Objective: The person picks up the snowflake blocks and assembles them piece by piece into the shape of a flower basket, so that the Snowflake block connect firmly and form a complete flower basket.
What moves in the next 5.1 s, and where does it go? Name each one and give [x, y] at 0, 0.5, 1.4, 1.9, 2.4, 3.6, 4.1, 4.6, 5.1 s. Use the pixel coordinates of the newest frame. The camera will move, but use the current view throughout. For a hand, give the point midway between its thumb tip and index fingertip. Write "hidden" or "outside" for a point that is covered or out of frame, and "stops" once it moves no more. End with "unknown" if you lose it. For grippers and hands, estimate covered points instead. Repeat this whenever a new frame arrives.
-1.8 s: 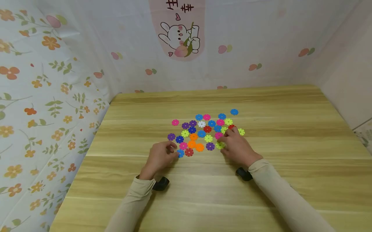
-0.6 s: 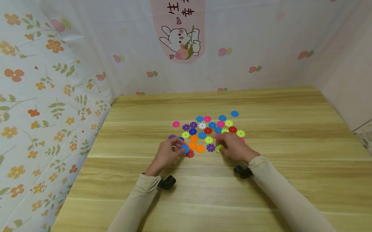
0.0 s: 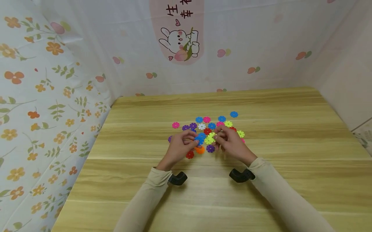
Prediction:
light blue snowflake block: [199, 139] [204, 138] [207, 139] [202, 133] [197, 130] [202, 133] [202, 134] [203, 135] hidden
yellow-green snowflake block: [213, 137] [212, 137] [213, 139] [207, 137] [200, 136] [203, 139] [203, 141] [205, 143] [200, 141]
purple snowflake block: [210, 148] [210, 148] [210, 148] [210, 148] [210, 148] [210, 135] [209, 135] [208, 138] [206, 137]
left hand: [200, 140] [206, 139] [211, 139] [204, 132] [201, 129] [204, 132] [205, 133] [207, 134] [206, 138]
right hand: [216, 136] [215, 135] [217, 137] [213, 136] [210, 144] [213, 136] [209, 137] stops

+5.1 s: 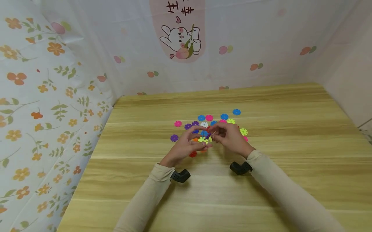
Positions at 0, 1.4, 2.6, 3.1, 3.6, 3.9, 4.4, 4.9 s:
yellow-green snowflake block: [203, 140] [203, 143] [205, 141] [207, 141] stops
left hand: [208, 137] [210, 140] [211, 138] [213, 138] [213, 140] stops

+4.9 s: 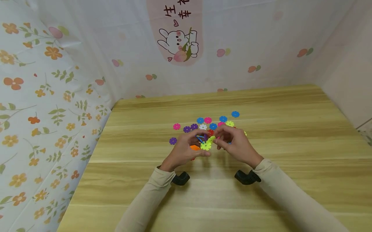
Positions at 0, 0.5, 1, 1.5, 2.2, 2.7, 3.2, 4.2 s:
right hand: [216, 140] [216, 140] [222, 143] [226, 142] [222, 142] [221, 143] [219, 143] [215, 142]

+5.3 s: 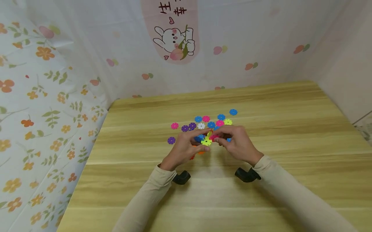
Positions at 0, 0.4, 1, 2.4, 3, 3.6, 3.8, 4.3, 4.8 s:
yellow-green snowflake block: [209, 135] [209, 137] [201, 135] [207, 135] [208, 136] [207, 136] [208, 137] [208, 136] [202, 138]
blue snowflake block: hidden hidden [234, 147] [224, 144] [219, 138] [218, 138] [218, 138] [218, 137] [213, 137]
right hand: [214, 140] [215, 141] [233, 145] [225, 145] [220, 139] [219, 140] [220, 140] [222, 136] [233, 140]

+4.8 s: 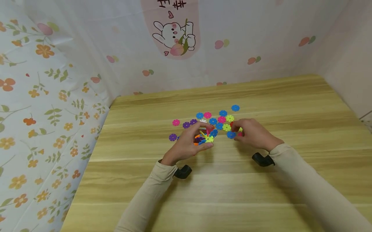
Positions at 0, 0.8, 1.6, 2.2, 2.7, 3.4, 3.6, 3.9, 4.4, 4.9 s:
light blue snowflake block: [202, 142] [203, 143] [210, 142] [212, 144] [212, 143] [209, 142] stops
purple snowflake block: [199, 139] [200, 140] [203, 141] [205, 141] [207, 140] [203, 139] [203, 142] stops
blue snowflake block: [231, 135] [230, 136] [221, 133] [222, 133] [221, 132] [217, 132] stops
right hand: [235, 137] [231, 137] [222, 135] [225, 134] [225, 134] [239, 134] [244, 136] [245, 135] [242, 136] [241, 138]

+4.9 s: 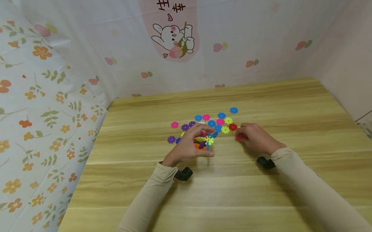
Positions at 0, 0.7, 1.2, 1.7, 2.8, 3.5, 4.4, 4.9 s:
light blue snowflake block: [208, 146] [209, 144] [211, 143] [212, 144] [212, 143] [213, 142] [216, 145] [218, 146]
purple snowflake block: [202, 145] [203, 143] [205, 143] [207, 143] [206, 142] [207, 141] [210, 145] [211, 147]
pink snowflake block: [239, 137] [226, 138] [221, 137] [221, 136] [219, 134] [220, 134] [219, 134] [217, 135]
left hand: [216, 143] [217, 140] [219, 138] [220, 137] [218, 135] [220, 135] [221, 137] [219, 140]
right hand: [240, 140] [228, 139] [224, 138] [224, 138] [224, 136] [224, 135] [223, 134] [229, 131]

